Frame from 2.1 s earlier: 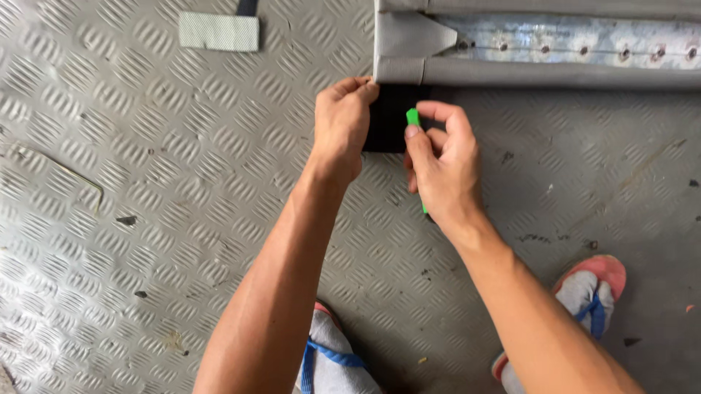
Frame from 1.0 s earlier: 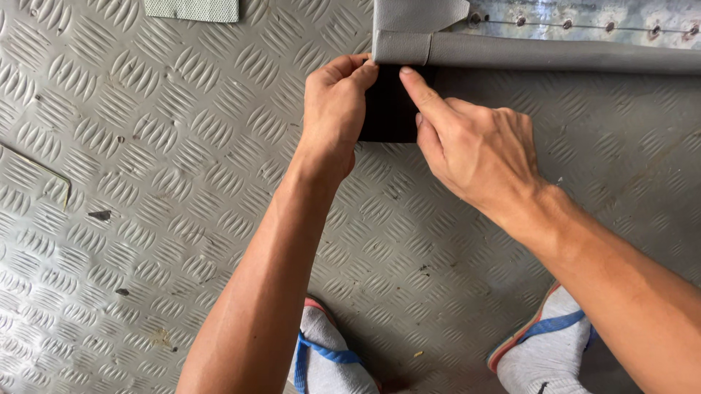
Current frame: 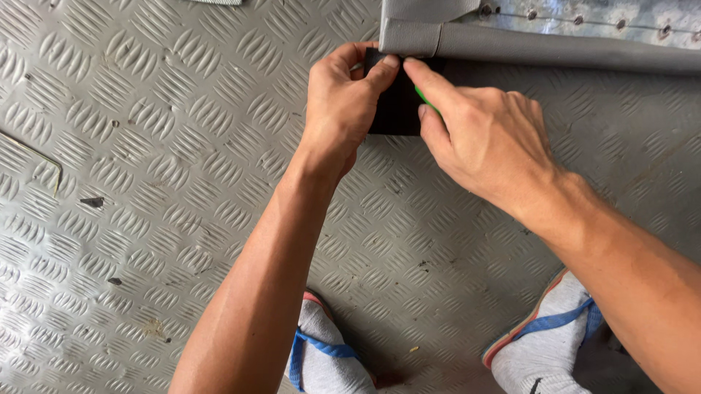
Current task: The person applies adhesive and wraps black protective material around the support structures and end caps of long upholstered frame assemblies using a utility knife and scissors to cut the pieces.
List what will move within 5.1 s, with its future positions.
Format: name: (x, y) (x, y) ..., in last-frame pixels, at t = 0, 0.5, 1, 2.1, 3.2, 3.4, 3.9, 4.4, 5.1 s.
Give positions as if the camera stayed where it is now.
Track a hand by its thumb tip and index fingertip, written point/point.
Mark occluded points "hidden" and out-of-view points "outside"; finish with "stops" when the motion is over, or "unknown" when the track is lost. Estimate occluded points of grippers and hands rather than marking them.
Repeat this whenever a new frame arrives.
green utility knife: (424, 98) (448, 108) (468, 125) (422, 202) (421, 78) (421, 80) (426, 80) (439, 82) (461, 83)
left hand: (392, 55)/(393, 50) (388, 57)/(389, 47) (399, 60)/(388, 46) (418, 196)/(409, 189) (383, 50)/(368, 45) stops
right hand: (426, 110)/(410, 58) (438, 125)/(428, 71) (461, 113)/(465, 104) (423, 216)/(427, 183) (435, 85)/(419, 71) (433, 87)/(421, 73) (439, 84)/(425, 73) (452, 86)/(440, 75) (477, 90)/(460, 77)

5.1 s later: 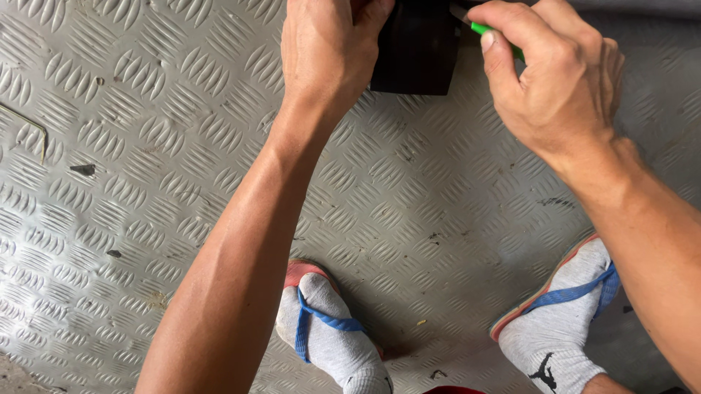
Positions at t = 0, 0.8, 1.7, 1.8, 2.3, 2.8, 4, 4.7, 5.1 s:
green utility knife: (484, 31) (433, 22) (477, 28) (479, 27) (541, 59) hidden (523, 102) stops
black wrapping material piece: (415, 49) (408, 53) (413, 49) (413, 49) (415, 47) (416, 45) (418, 8) (409, 34) (428, 31)
left hand: outside outside outside outside outside outside (436, 61)/(459, 23) (432, 69)/(423, 60) (432, 42)/(423, 31)
right hand: (501, 39)/(484, 22) (456, 32)/(436, 16) (490, 32)/(477, 21) (495, 32)/(481, 21) (533, 55)/(519, 38) (476, 36)/(474, 14) (611, 26)/(622, 1) (634, 46)/outside (634, 111)/(643, 22)

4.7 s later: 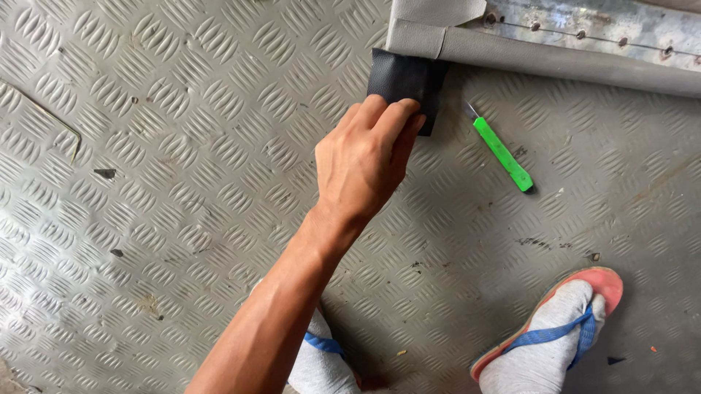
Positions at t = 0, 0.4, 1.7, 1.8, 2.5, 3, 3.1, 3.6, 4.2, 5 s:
large metal scissors: hidden (630, 102) (543, 96) (540, 99) (538, 106) (538, 106) (536, 105) (533, 108) (525, 106) (570, 124)
black wrapping material piece: (404, 88) (420, 87) (420, 113) (418, 117) (415, 124) (418, 124) (419, 123) (421, 121) (423, 117) (396, 68)
left hand: (421, 118)/(413, 110) (420, 97)/(413, 88) (436, 69)/(445, 55) (449, 64)/(451, 54) (452, 66)/(454, 50) (430, 80)/(440, 65) (432, 78)/(440, 63) (436, 65)/(446, 42) (436, 67)/(444, 37) (437, 70)/(439, 79)
right hand: (603, 113)/(609, 55) (606, 169)/(611, 94) (568, 149)/(590, 97) (562, 152)/(586, 102) (565, 157)/(587, 112) (567, 158)/(592, 109) (568, 158)/(593, 110) (562, 163)/(585, 115) (555, 167)/(576, 112) (593, 184)/(600, 119)

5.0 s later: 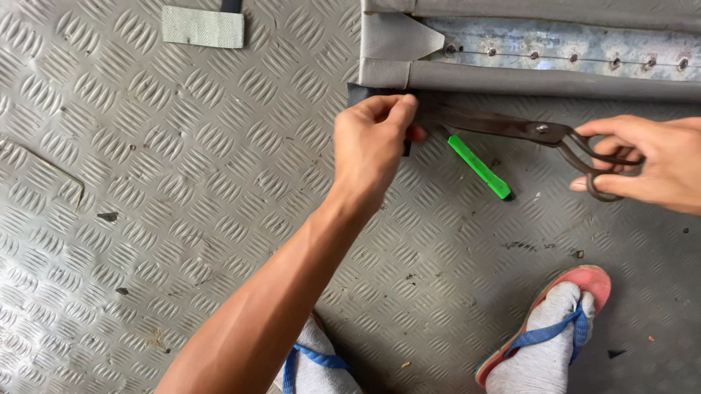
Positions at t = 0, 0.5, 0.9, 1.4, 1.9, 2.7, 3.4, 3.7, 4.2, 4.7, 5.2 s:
large metal scissors: (541, 130) (510, 117) (507, 112) (507, 112) (504, 107) (504, 108) (512, 112) (512, 113) (511, 115) (505, 156) (479, 155)
black wrapping material piece: (372, 94) (379, 120) (385, 120) (383, 121) (381, 121) (380, 121) (396, 130) (401, 140) (396, 138) (395, 128) (394, 131)
left hand: (409, 93)/(413, 100) (332, 115)/(331, 116) (360, 112)/(356, 109) (358, 93)/(345, 61) (360, 85)/(357, 75) (358, 92)/(367, 78) (387, 111)/(400, 87) (401, 105)/(413, 88) (402, 97)/(415, 80) (391, 115)/(398, 98) (387, 119)/(392, 102)
right hand: (569, 185)/(567, 123) (553, 174)/(550, 122) (545, 160)/(550, 112) (549, 159)/(552, 114) (545, 150)/(544, 102) (546, 153)/(544, 105) (552, 159)/(559, 109) (551, 160)/(558, 110) (550, 158)/(558, 109) (544, 203)/(523, 170) (549, 177)/(501, 182)

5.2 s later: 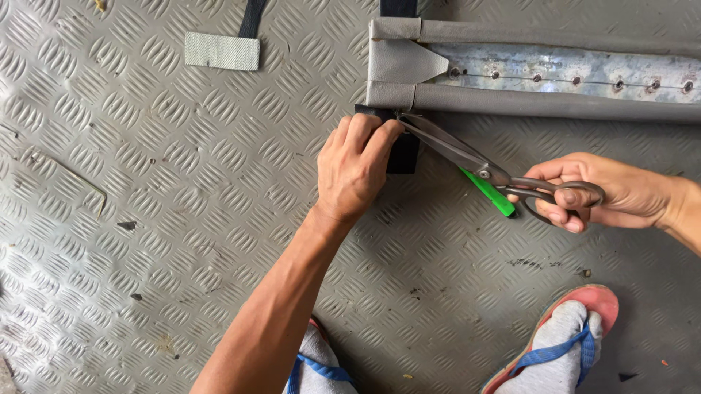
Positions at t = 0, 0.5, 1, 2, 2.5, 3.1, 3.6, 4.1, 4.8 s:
large metal scissors: (484, 173) (471, 168) (465, 166) (428, 158) (441, 190) (593, 155) stops
black wrapping material piece: (401, 149) (401, 154) (401, 157) (387, 140) (389, 139) (389, 139) (387, 137) (391, 137) (382, 134)
left hand: (394, 137)/(399, 121) (387, 145)/(400, 125) (385, 151)/(394, 137) (390, 169)/(400, 155) (437, 286)/(450, 265) (360, 179)/(338, 174) (365, 106)/(351, 95) (365, 103)/(355, 93) (326, 116)/(319, 108)
right hand: (553, 196)/(507, 199) (553, 177)/(497, 202) (551, 178)/(498, 196) (512, 165)/(467, 190) (500, 221)/(478, 201) (597, 182)/(598, 164) (414, 145)/(415, 109) (412, 131)/(415, 112) (402, 146)/(413, 118)

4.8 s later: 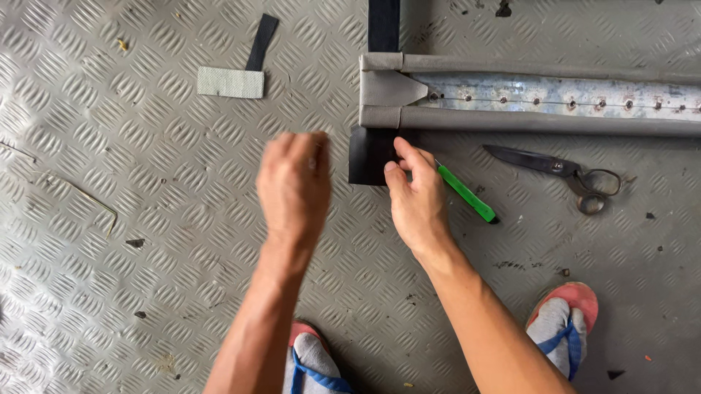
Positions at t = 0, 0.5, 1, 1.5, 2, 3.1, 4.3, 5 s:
black wrapping material piece: (371, 155) (381, 155) (379, 155) (381, 154) (379, 154) (379, 149) (374, 145) (351, 149)
left hand: (322, 140)/(315, 133) (366, 164)/(361, 133) (364, 152)/(360, 128) (361, 138)/(357, 125) (365, 131)/(362, 123) (367, 128)/(359, 117) (372, 130)/(359, 107) (246, 11)/(225, 14)
right hand: (389, 165)/(398, 141) (392, 165)/(401, 141) (392, 159)/(395, 137) (394, 147)/(396, 130) (382, 124)/(379, 130) (389, 129)/(384, 126) (428, 127)/(423, 129) outside

